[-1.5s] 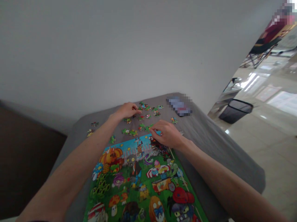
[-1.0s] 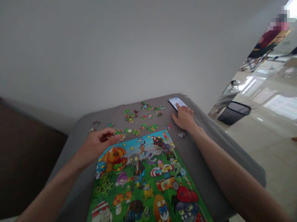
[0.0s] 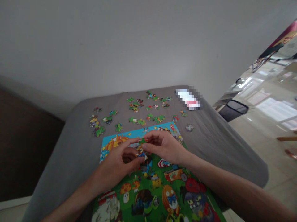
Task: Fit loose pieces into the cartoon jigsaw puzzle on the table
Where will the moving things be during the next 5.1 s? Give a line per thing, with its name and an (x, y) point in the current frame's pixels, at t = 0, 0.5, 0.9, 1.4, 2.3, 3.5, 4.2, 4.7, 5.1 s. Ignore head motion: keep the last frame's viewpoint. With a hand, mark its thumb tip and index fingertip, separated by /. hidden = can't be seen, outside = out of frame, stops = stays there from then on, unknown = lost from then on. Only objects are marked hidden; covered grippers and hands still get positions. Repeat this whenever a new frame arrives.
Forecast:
green jigsaw piece: (142, 141) (140, 148) (140, 149) (143, 151) (144, 152) (175, 172) (170, 183) (165, 177) hidden
left hand: (147, 157)/(143, 141) (148, 161)/(145, 139) (150, 161)/(146, 142) (149, 163)/(147, 142) (150, 162)/(145, 148) (148, 165)/(149, 144) (151, 205)/(168, 214) (178, 220)/(178, 205) (174, 221)/(176, 204)
right hand: (137, 151)/(142, 144) (137, 156)/(140, 152) (139, 156)/(140, 152) (143, 163)/(148, 154) (145, 156)/(139, 155) (171, 192)/(155, 181) (174, 198)/(167, 195) (166, 184)/(163, 187) (163, 160)/(158, 158)

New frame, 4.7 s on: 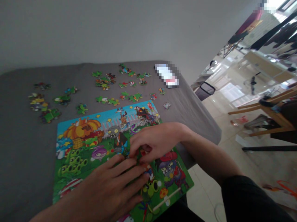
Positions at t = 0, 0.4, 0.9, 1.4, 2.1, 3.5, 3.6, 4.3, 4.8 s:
dark brown jigsaw piece: (111, 77) (111, 77) (111, 77) (111, 77) (111, 77) (112, 80) (112, 80) (135, 109) (141, 113)
left hand: (149, 191)/(151, 177) (147, 191)/(150, 176) (151, 189)/(153, 174) (148, 192)/(152, 173) (97, 131)/(106, 124) (85, 117)/(94, 116) (83, 117)/(94, 116) (83, 121)/(91, 118) (96, 135)/(106, 129)
right hand: (140, 163)/(137, 165) (137, 140)/(132, 140) (135, 131)/(129, 132) (146, 91)/(141, 90) (149, 93)/(145, 90) unknown

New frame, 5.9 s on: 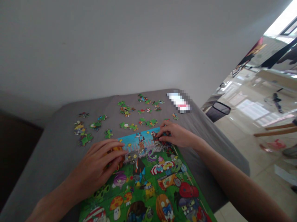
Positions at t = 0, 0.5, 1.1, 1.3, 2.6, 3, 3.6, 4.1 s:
left hand: (119, 159)/(126, 154) (128, 167)/(136, 150) (131, 167)/(137, 149) (133, 168)/(138, 150) (135, 169)/(139, 151) (136, 169)/(139, 150) unknown
right hand: (159, 139)/(155, 139) (159, 140)/(158, 143) (157, 134)/(156, 135) (158, 119)/(155, 120) (147, 117)/(142, 117) (145, 106)/(144, 100) (148, 107)/(143, 106) (150, 110)/(147, 107)

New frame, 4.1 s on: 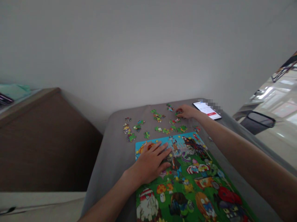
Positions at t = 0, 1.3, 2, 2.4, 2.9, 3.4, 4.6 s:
red and white jigsaw piece: (177, 120) (177, 120) (186, 114) (186, 115) (189, 125) (189, 152) (193, 166)
left hand: (171, 165)/(172, 150) (170, 163)/(172, 149) (170, 163)/(172, 149) (169, 163)/(172, 150) (165, 161)/(168, 148) (163, 160)/(166, 147) (161, 159)/(168, 145)
right hand: (178, 116)/(174, 113) (179, 119)/(178, 117) (186, 114)/(181, 113) (185, 117)/(180, 114) (189, 130)/(182, 123) (196, 158)/(187, 157) (206, 179)/(192, 169)

